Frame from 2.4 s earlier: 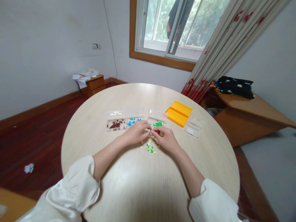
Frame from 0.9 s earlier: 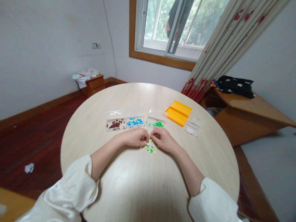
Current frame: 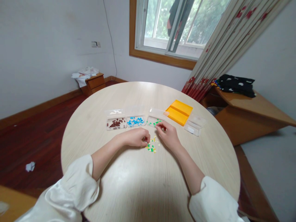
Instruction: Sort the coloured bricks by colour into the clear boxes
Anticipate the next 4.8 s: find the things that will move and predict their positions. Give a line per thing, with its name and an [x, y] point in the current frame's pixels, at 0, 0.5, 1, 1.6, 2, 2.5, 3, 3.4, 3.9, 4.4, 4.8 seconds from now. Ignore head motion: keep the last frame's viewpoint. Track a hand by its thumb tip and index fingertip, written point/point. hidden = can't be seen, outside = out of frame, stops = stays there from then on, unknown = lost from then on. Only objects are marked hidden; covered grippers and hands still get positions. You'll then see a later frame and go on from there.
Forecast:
right hand: [157, 127]/[156, 127] [164, 123]/[160, 118] [155, 140]/[153, 141] [154, 139]/[153, 141] [160, 125]/[159, 126] [160, 125]/[158, 124] [153, 146]/[155, 147] [155, 147]/[154, 149] [158, 128]/[157, 130] [162, 123]/[160, 121] [153, 151]/[152, 152]

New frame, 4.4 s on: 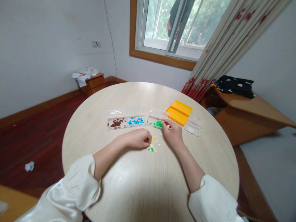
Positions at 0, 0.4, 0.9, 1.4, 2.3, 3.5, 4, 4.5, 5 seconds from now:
small green brick: hidden [152, 149] [152, 147] [162, 122] hidden hidden hidden hidden hidden
left hand: [146, 145]/[149, 146] [146, 140]/[148, 141] [145, 141]/[148, 142] [146, 141]/[148, 141] [146, 136]/[146, 138] [150, 128]/[151, 130] [151, 128]/[152, 130] [151, 125]/[152, 132] [148, 123]/[150, 129]
right hand: [162, 122]/[160, 120] [153, 151]/[153, 151] [153, 149]/[151, 149] [163, 123]/[161, 121] [154, 150]/[150, 152] [152, 130]/[150, 125] [151, 129]/[149, 128] [152, 129]/[149, 129] [163, 122]/[161, 121]

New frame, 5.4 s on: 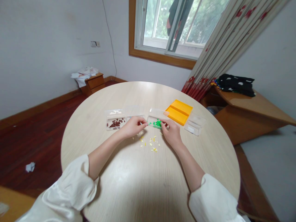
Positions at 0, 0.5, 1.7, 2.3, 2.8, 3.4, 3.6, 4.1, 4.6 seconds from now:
clear box of brown bricks: [116, 121] [116, 121] [116, 121] [116, 121] [116, 121] [116, 121] [116, 121] [116, 121] [108, 121]
clear box of blue bricks: [135, 115] [135, 115] [135, 115] [135, 115] [135, 115] [135, 115] [135, 115] [135, 115] [127, 116]
clear box of green bricks: [156, 119] [156, 119] [156, 119] [156, 119] [156, 119] [156, 119] [156, 119] [155, 120] [148, 118]
left hand: [148, 125]/[148, 129] [145, 126]/[145, 129] [144, 126]/[145, 130] [144, 127]/[144, 130] [142, 126]/[143, 129] [142, 126]/[146, 122] [141, 126]/[147, 123] [143, 127]/[145, 124] [140, 123]/[139, 124]
right hand: [162, 123]/[158, 121] [157, 138]/[154, 138] [158, 129]/[157, 129] [185, 119]/[184, 120] [197, 122]/[196, 123] [196, 127]/[194, 126] [194, 128]/[191, 127] [193, 129]/[191, 127] [191, 129]/[191, 128]

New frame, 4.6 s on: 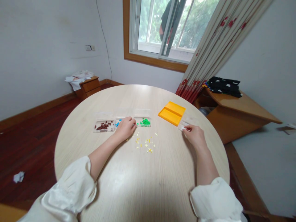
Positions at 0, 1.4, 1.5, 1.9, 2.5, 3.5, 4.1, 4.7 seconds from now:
clear box of white bricks: [184, 125] [184, 125] [184, 125] [184, 125] [183, 125] [159, 125] stops
small white brick: [156, 134] [158, 133] [168, 127] [186, 127] hidden hidden hidden hidden
left hand: [136, 125]/[135, 126] [136, 132]/[140, 134] [136, 132]/[139, 135] [135, 132]/[138, 135] [134, 132]/[138, 135] [136, 136]/[138, 136] [135, 134]/[138, 136] [135, 124]/[137, 126]
right hand: [184, 129]/[184, 128] [160, 132]/[159, 133] [169, 127]/[167, 128] [187, 128]/[186, 127] [179, 129]/[179, 131] [159, 130]/[157, 131] [144, 136]/[141, 135] [138, 137]/[132, 136]

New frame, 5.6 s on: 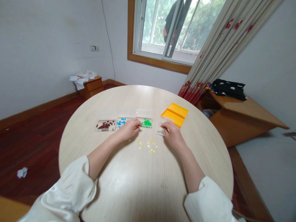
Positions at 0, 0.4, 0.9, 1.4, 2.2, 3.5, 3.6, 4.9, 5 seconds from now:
left hand: [138, 128]/[141, 129] [137, 128]/[141, 129] [144, 129]/[148, 125] [148, 132]/[151, 127] [145, 133]/[141, 136] [147, 145]/[149, 142] [147, 144]/[149, 142] [145, 139]/[145, 141] [144, 136]/[143, 139]
right hand: [163, 127]/[159, 129] [168, 128]/[164, 128] [153, 132]/[150, 129] [148, 133]/[146, 134] [168, 127]/[166, 127] [162, 128]/[161, 130] [164, 128]/[163, 129] [151, 143]/[148, 142] [150, 144]/[147, 143]

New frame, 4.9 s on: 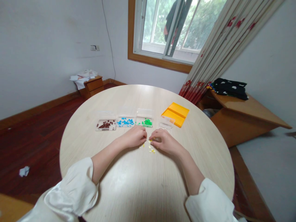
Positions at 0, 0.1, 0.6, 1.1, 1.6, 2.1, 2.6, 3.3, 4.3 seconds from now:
left hand: [145, 139]/[146, 140] [145, 136]/[143, 139] [135, 141]/[133, 141] [130, 142]/[130, 140] [129, 139]/[132, 141] [131, 138]/[133, 140] [136, 134]/[138, 135] [139, 133]/[140, 134] [139, 129]/[141, 130]
right hand: [151, 142]/[148, 141] [150, 143]/[147, 143] [150, 143]/[147, 145] [151, 143]/[145, 144] [150, 142]/[145, 144] [150, 142]/[144, 143] [149, 142]/[143, 143] [160, 132]/[156, 131] [151, 136]/[149, 138]

